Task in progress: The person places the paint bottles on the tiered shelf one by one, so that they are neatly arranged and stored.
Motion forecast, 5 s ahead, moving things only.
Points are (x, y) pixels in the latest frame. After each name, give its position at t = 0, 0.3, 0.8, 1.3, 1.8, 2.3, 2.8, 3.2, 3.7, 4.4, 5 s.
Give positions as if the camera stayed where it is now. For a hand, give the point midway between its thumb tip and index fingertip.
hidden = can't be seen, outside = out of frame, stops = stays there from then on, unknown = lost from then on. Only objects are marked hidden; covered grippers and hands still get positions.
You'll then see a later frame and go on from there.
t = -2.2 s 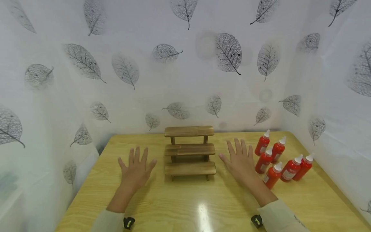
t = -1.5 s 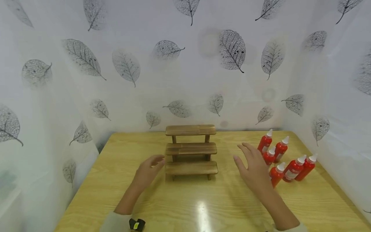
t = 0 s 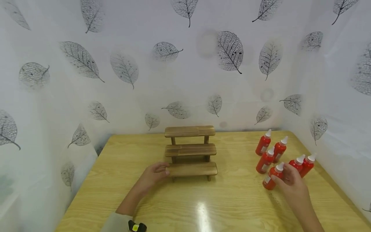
red paint bottle with white cap: (273, 177) (273, 177) (265, 171) (236, 144) (202, 124) (184, 119) stops
right hand: (278, 169) (278, 169) (268, 161) (239, 134) (203, 113) (182, 106) (178, 108) (182, 108) (213, 119) (268, 140) (270, 153)

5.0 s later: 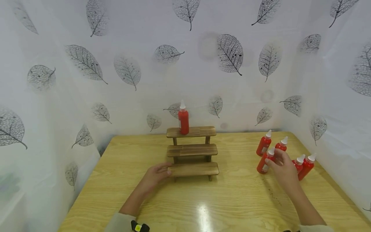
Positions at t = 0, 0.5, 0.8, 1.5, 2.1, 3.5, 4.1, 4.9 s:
red paint bottle with white cap: (265, 162) (263, 159) (258, 149) (221, 123) (199, 120) stops
right hand: (270, 153) (267, 150) (262, 141) (224, 113) (199, 109) (266, 130) (316, 150) (309, 160)

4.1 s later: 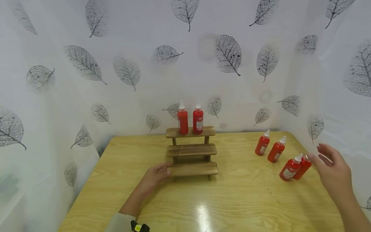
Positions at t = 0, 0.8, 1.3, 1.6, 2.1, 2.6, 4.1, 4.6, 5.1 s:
red paint bottle with white cap: (303, 166) (304, 166) (306, 167) (312, 160) (312, 140) (277, 127) (183, 140) stops
right hand: (314, 149) (307, 159) (311, 157) (321, 151) (322, 131) (287, 117) (182, 131) (191, 132) (241, 133)

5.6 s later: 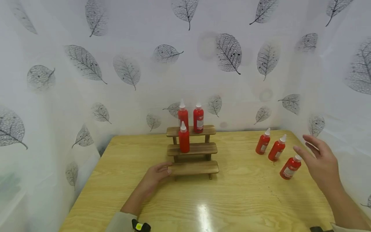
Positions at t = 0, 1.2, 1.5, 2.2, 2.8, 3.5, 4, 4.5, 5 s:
red paint bottle with white cap: (291, 167) (291, 167) (291, 165) (260, 148) (221, 138) (202, 137) stops
right hand: (300, 141) (295, 161) (296, 158) (266, 141) (224, 130) (202, 130) (203, 130) (229, 129) (278, 134)

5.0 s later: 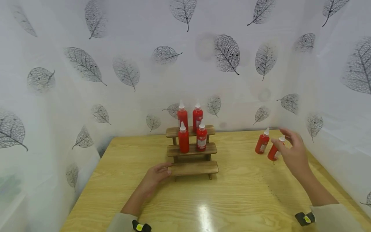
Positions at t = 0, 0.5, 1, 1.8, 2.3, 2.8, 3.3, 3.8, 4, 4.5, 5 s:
red paint bottle with white cap: (275, 150) (277, 149) (276, 149) (271, 146) (245, 145) (211, 151) (187, 159) (184, 159) stops
right hand: (277, 134) (282, 142) (280, 141) (273, 139) (247, 139) (212, 145) (186, 153) (182, 154) (182, 154) (209, 147) (256, 136)

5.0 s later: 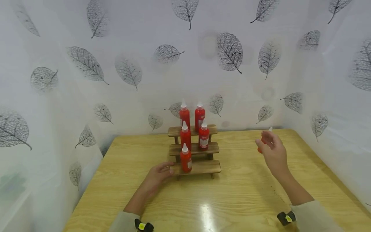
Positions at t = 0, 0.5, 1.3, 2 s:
red paint bottle with white cap: (264, 142) (264, 142) (264, 142) (252, 144)
right hand: (259, 136) (273, 136) (269, 135) (256, 136)

